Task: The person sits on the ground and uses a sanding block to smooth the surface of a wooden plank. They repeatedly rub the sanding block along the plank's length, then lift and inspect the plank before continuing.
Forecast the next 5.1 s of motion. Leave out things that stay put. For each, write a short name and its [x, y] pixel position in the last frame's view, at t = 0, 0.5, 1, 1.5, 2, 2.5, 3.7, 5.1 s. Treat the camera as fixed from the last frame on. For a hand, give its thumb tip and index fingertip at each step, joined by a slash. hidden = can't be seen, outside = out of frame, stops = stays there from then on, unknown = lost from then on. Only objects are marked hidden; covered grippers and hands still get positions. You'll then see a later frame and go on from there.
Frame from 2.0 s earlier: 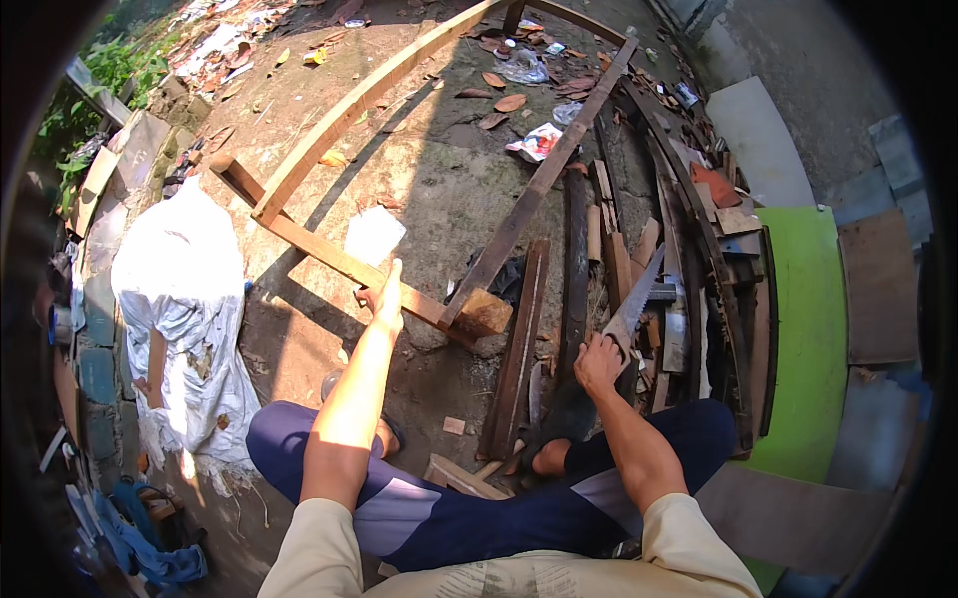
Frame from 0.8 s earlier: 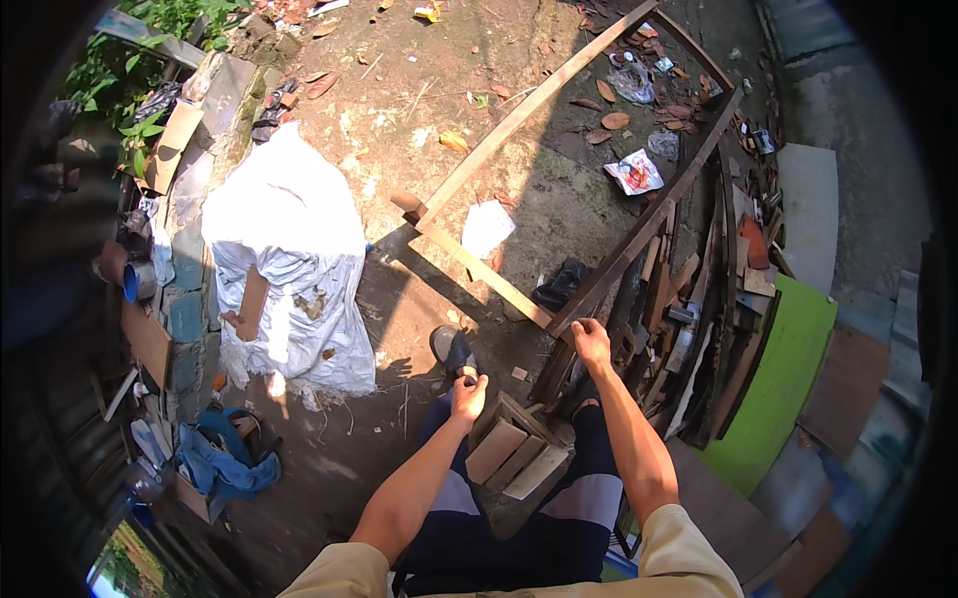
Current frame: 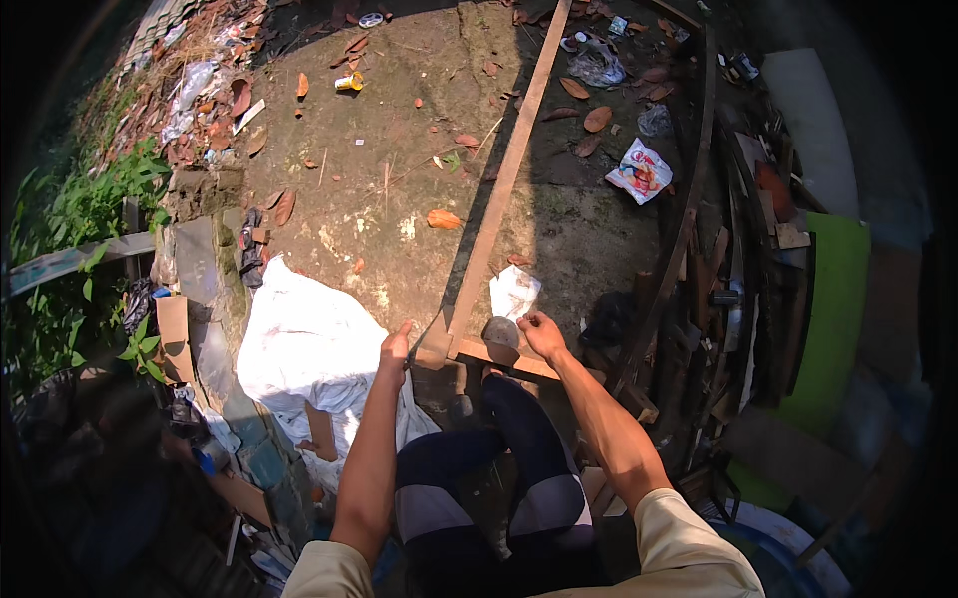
large wooden frame: [512, 157] [523, 183] [488, 180] [411, 180] [460, 166] [543, 160] [532, 182] [557, 201]
left hand: [408, 322]/[411, 331] [455, 316]/[463, 334] [435, 368]/[443, 373] [397, 400]/[408, 398] [431, 395]/[433, 388] [487, 416]/[471, 414] [433, 372]/[396, 374] [515, 384]/[501, 369]
right hand: [517, 320]/[524, 319] [492, 210]/[504, 219] [460, 249]/[468, 246] [396, 249]/[402, 246] [451, 305]/[487, 287] [571, 403]/[586, 421] [570, 399]/[561, 421] [608, 388]/[591, 396]

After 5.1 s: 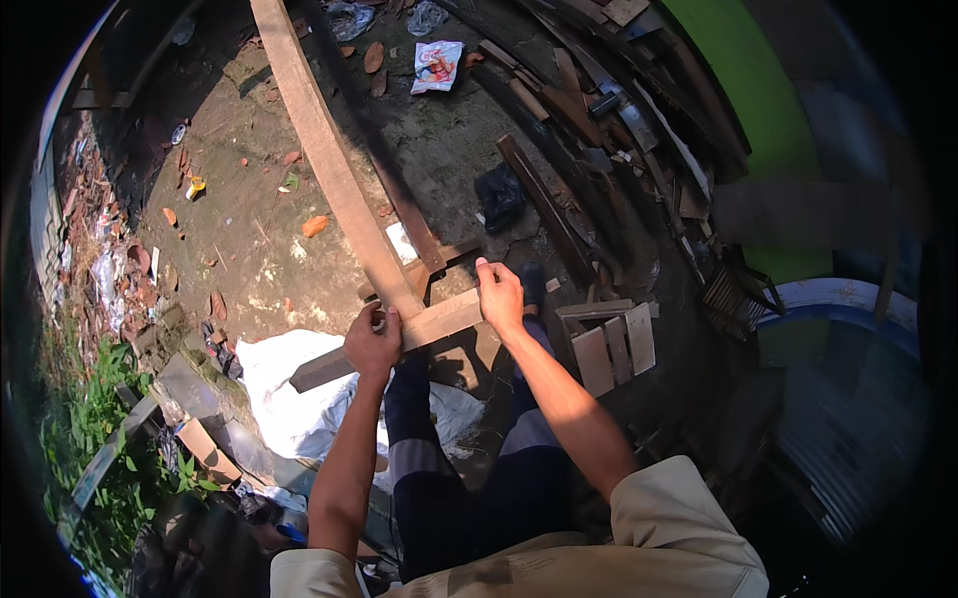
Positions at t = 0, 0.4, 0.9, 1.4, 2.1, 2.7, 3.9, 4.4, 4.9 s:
large wooden frame: [326, 157] [343, 182] [346, 182] [352, 183] [444, 143] [441, 148] [464, 196] stops
hand saw: hidden hidden hidden hidden hidden hidden [605, 191] [572, 161] [588, 153]
left hand: [392, 311]/[378, 307] [381, 313]/[372, 309] [375, 310]/[368, 306] [358, 329]/[368, 332] [474, 316]/[482, 309] [475, 341]/[475, 332] [576, 248]/[562, 257] [563, 249]/[546, 237] [549, 236]/[525, 234]
right hand: [480, 261]/[481, 277] [477, 262]/[477, 277] [475, 260]/[477, 273] [478, 275]/[485, 271] [600, 235]/[597, 229] [604, 267]/[604, 256] [627, 225]/[627, 214] [587, 194]/[582, 183] [607, 181]/[607, 175]

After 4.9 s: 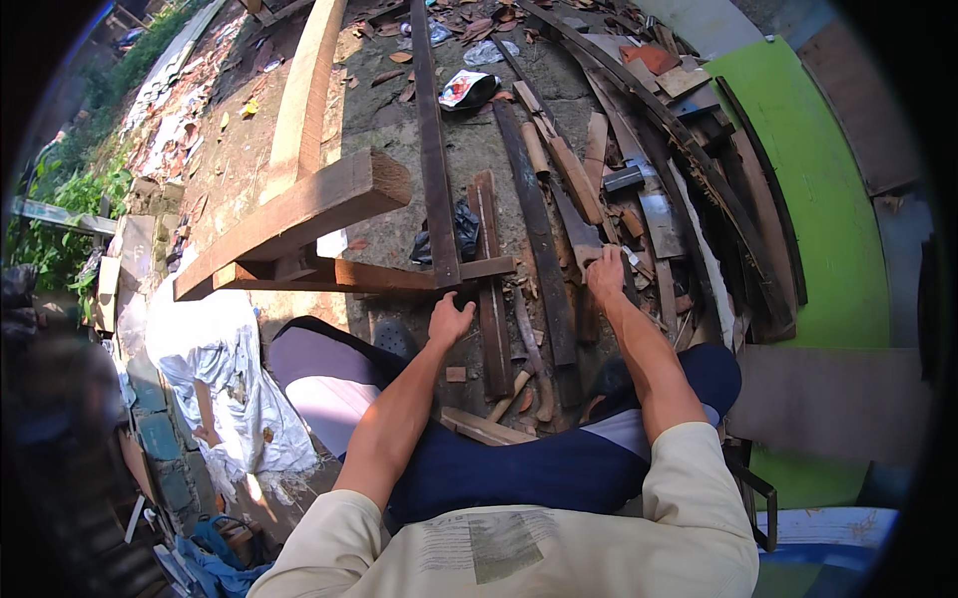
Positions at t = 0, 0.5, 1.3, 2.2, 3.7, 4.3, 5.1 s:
hand saw: [576, 229] [575, 213] [533, 306] [518, 296] [546, 303] [523, 297] [522, 297]
left hand: [474, 304]/[451, 292] [495, 285]/[473, 278] [501, 293]/[486, 277] [508, 278]/[478, 257] [496, 285]/[481, 272] [494, 268]/[464, 256] [498, 280]/[465, 258]
right hand: [589, 274]/[596, 269] [581, 253]/[600, 245] [549, 342]/[560, 322] [537, 337]/[548, 316] [557, 339]/[563, 325] [554, 349]/[554, 335] [550, 344]/[551, 330]

